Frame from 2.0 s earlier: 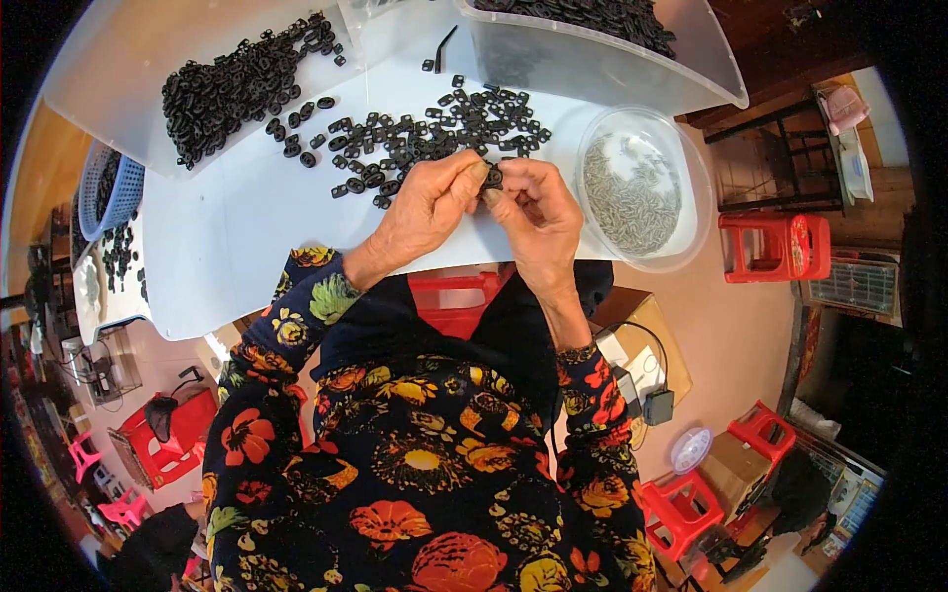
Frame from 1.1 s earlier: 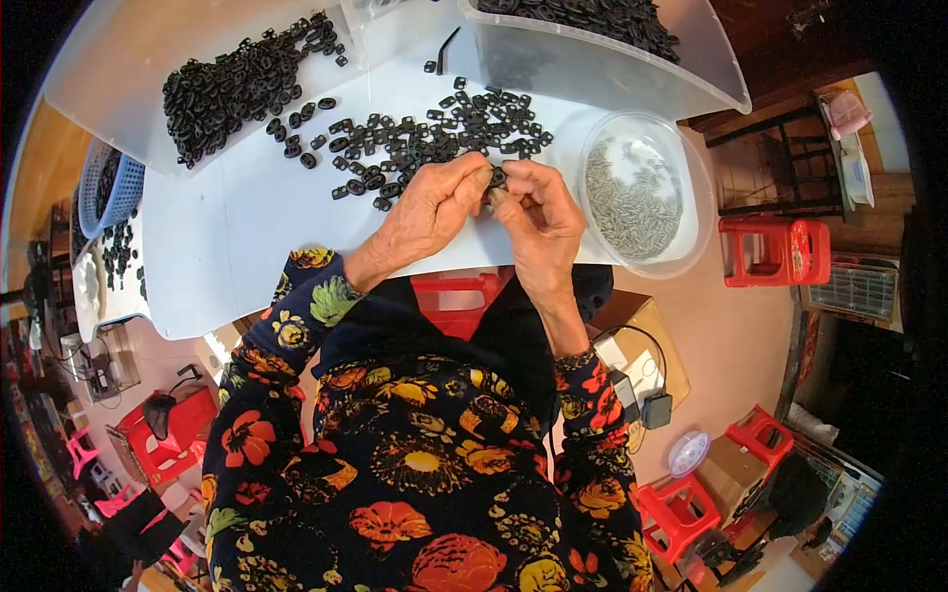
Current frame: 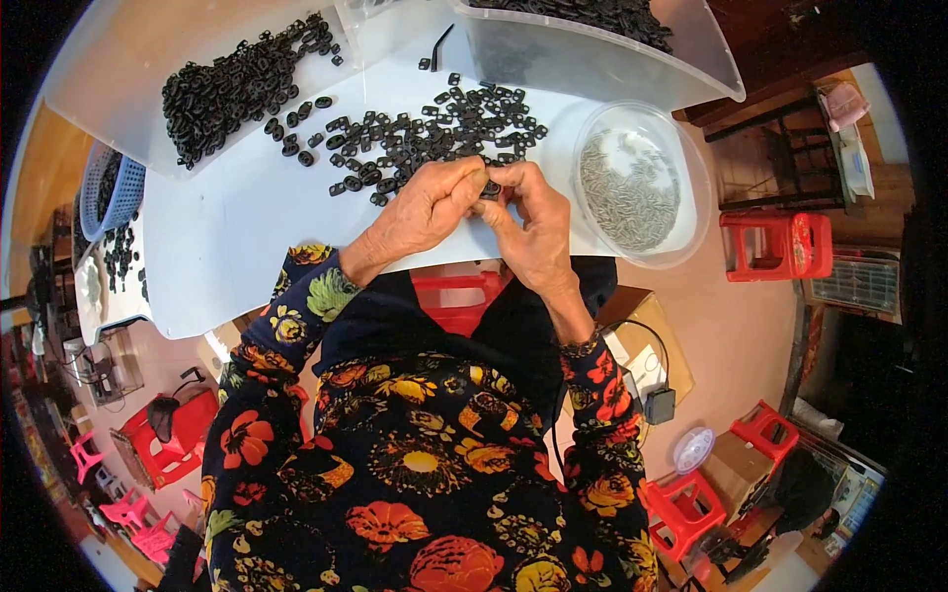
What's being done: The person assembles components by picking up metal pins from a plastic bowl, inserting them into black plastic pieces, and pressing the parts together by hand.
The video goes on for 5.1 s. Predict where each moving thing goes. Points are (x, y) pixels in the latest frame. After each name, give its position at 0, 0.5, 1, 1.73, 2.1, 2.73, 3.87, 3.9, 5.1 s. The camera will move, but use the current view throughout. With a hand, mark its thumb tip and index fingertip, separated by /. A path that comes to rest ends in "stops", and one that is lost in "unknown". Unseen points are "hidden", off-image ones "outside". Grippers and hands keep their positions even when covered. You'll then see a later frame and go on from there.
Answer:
left hand: (484, 177)/(465, 193) (488, 181)/(467, 197) (491, 183)/(472, 196) outside (315, 107)/(315, 107) (395, 91)/(389, 87) (425, 88)/(420, 100) (435, 96)/(432, 109) (486, 176)/(495, 174)
right hand: (476, 205)/(494, 181) (479, 201)/(497, 185) (482, 204)/(497, 185) (501, 188)/(511, 160) (503, 190)/(511, 166) (500, 194)/(510, 170) (489, 197)/(498, 173) (490, 197)/(500, 171) (507, 185)/(508, 177)

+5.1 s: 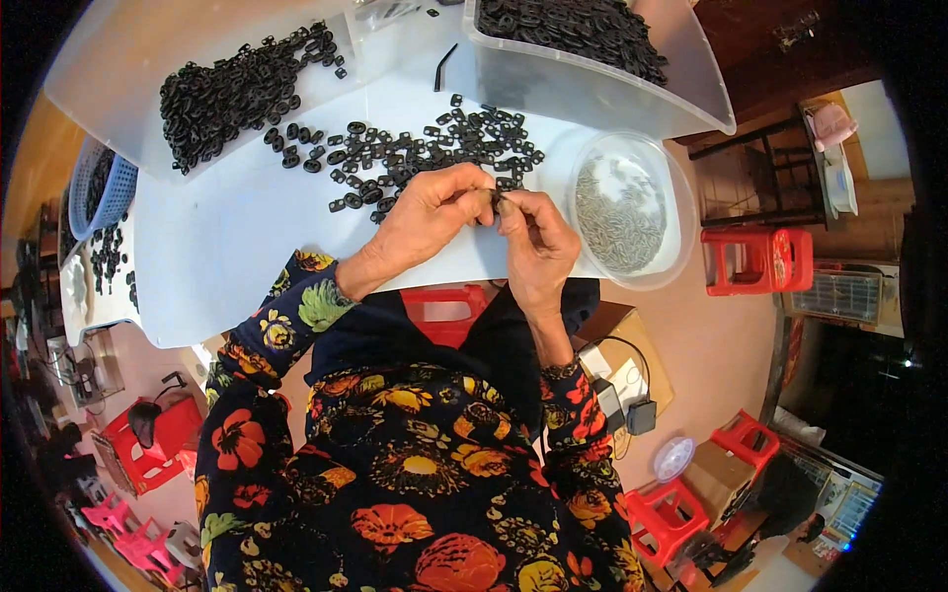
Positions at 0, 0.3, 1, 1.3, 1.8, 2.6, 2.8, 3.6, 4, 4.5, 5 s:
black plastic buckle frame: (496, 198) (494, 200) (485, 215) (484, 212) (488, 218) (489, 192) (475, 207) (477, 216) stops
left hand: (484, 198)/(492, 196) (482, 198)/(491, 198) (475, 203)/(492, 197) (476, 207)/(492, 204) (479, 209)/(491, 210) (474, 186)/(482, 194) (463, 197)/(470, 206) (465, 218)/(473, 218) (467, 217)/(472, 212) (464, 218)/(469, 206) (472, 217)/(473, 208)
right hand: (504, 207)/(504, 200) (500, 207)/(501, 198) (499, 226)/(502, 204) (607, 213)/(607, 200) (617, 188)/(615, 186) (510, 213)/(506, 200) (496, 206)/(492, 199) (488, 214)/(495, 193) (491, 212)/(490, 201) (486, 204)/(485, 206) (489, 205)/(488, 210)

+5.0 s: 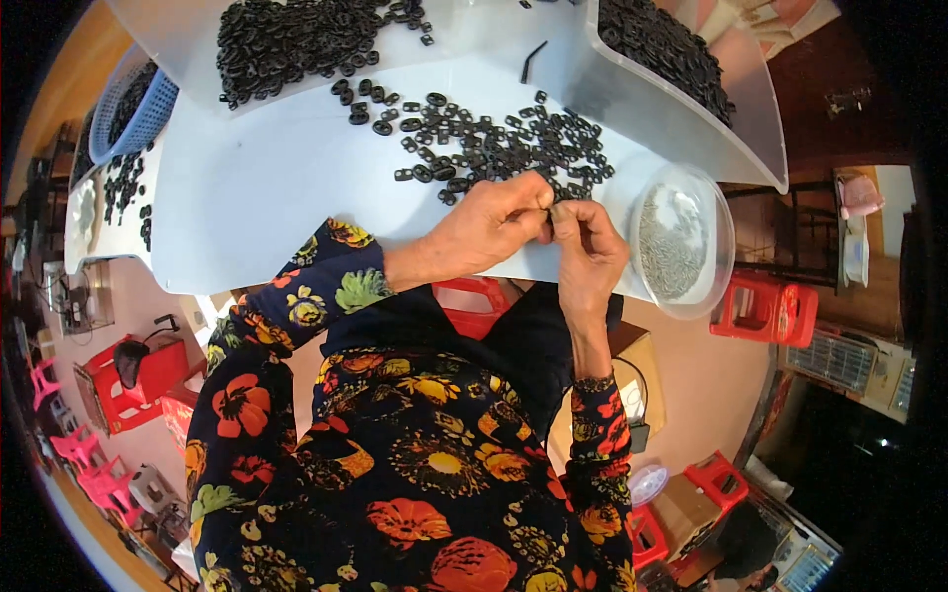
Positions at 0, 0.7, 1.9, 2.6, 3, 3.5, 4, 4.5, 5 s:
black oval plastic piece: hidden (446, 171) (546, 210) (548, 203) (551, 206) hidden hidden hidden hidden
left hand: (539, 217)/(541, 208) (433, 171)/(446, 156) (538, 222)/(566, 176) (538, 205)/(548, 202) (535, 207)/(550, 194) (541, 196)/(543, 213) (543, 191)/(549, 202) (548, 194)/(547, 209) (549, 202)/(544, 216)
right hand: (558, 209)/(555, 213) (551, 223)/(556, 211) (571, 216)/(566, 209) (579, 214)/(575, 205) (576, 215)/(573, 206) (579, 221)/(579, 212) (557, 218)/(563, 206) (562, 217)/(574, 204) (564, 215)/(576, 201)

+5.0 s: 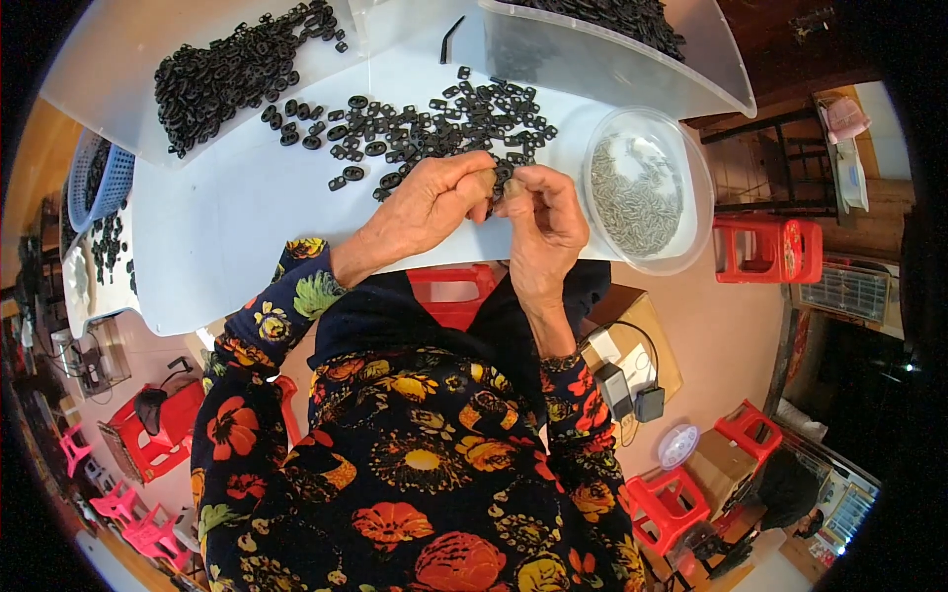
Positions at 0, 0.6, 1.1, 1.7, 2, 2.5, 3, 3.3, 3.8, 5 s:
left hand: (485, 178)/(486, 193) (482, 177)/(471, 190) (481, 186)/(466, 195) (485, 188)/(470, 197) (486, 190)/(470, 195) (490, 187)/(472, 195) (492, 186)/(477, 196) (480, 192)/(472, 198) outside/(424, 28) (397, 143)/(401, 128)
right hand: (507, 188)/(517, 171) (480, 207)/(496, 171) (478, 204)/(499, 180) (485, 204)/(502, 179) (484, 205)/(502, 185) (481, 206)/(503, 183) (486, 205)/(502, 187) (502, 202)/(498, 189) stops

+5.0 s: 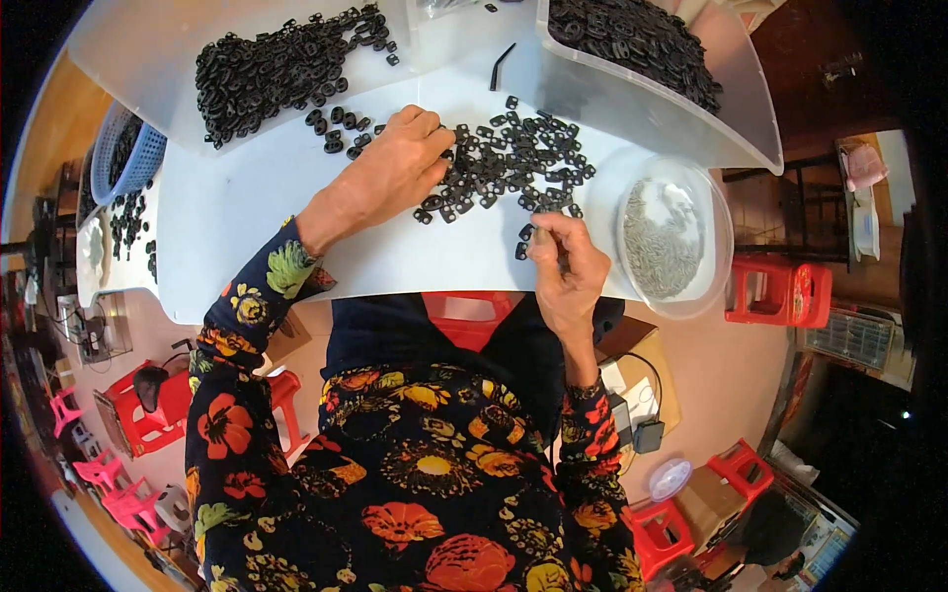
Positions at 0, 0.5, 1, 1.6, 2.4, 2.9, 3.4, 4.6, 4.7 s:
small black plastic piece: hidden hidden (506, 281) (504, 284) (501, 286) (514, 242) (521, 247) (520, 261) (513, 261)
left hand: (440, 164)/(445, 149) (500, 172)/(511, 181) (490, 272)/(505, 250) (488, 299)/(508, 268) (486, 294)/(501, 273) (508, 247)/(513, 244) (507, 240)/(516, 242) (502, 254)/(513, 250) (501, 255)/(512, 252)
right hand: (540, 233)/(538, 219) (538, 232)/(538, 219) (556, 222)/(555, 209) (533, 244)/(534, 230) (538, 253)/(537, 240) (527, 255)/(533, 241) (525, 252)/(532, 251) (546, 269)/(547, 261) (595, 272)/(599, 264)

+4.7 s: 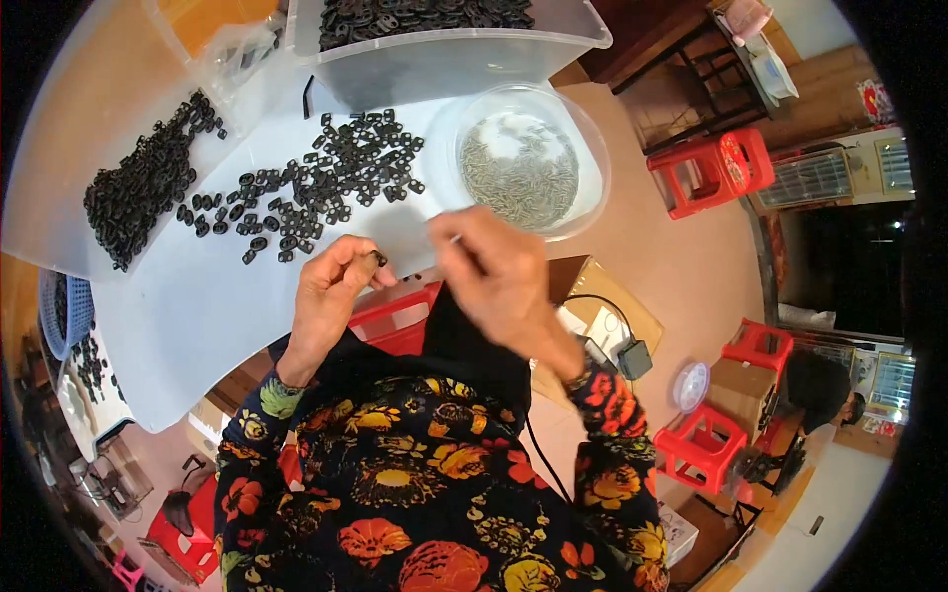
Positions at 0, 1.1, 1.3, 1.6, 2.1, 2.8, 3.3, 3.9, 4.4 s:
small black plastic piece: (379, 259) (387, 265) (389, 265) (389, 265) (390, 265) (385, 259) (368, 237) (341, 253) (349, 259)
left hand: (368, 258)/(379, 251) (380, 267)/(388, 263) (380, 268)/(389, 263) (380, 268)/(388, 261) (381, 270)/(388, 263) (376, 259)/(385, 255) (364, 236)/(378, 235) (334, 252)/(349, 253) (346, 260)/(356, 262)
right hand: (445, 234)/(445, 224) (513, 146)/(515, 145) (523, 139)/(524, 135) (521, 157)/(518, 150) (527, 147)/(525, 140) (508, 136)/(500, 129) (395, 222)/(392, 217) (398, 222)/(394, 212) (355, 188)/(351, 175)

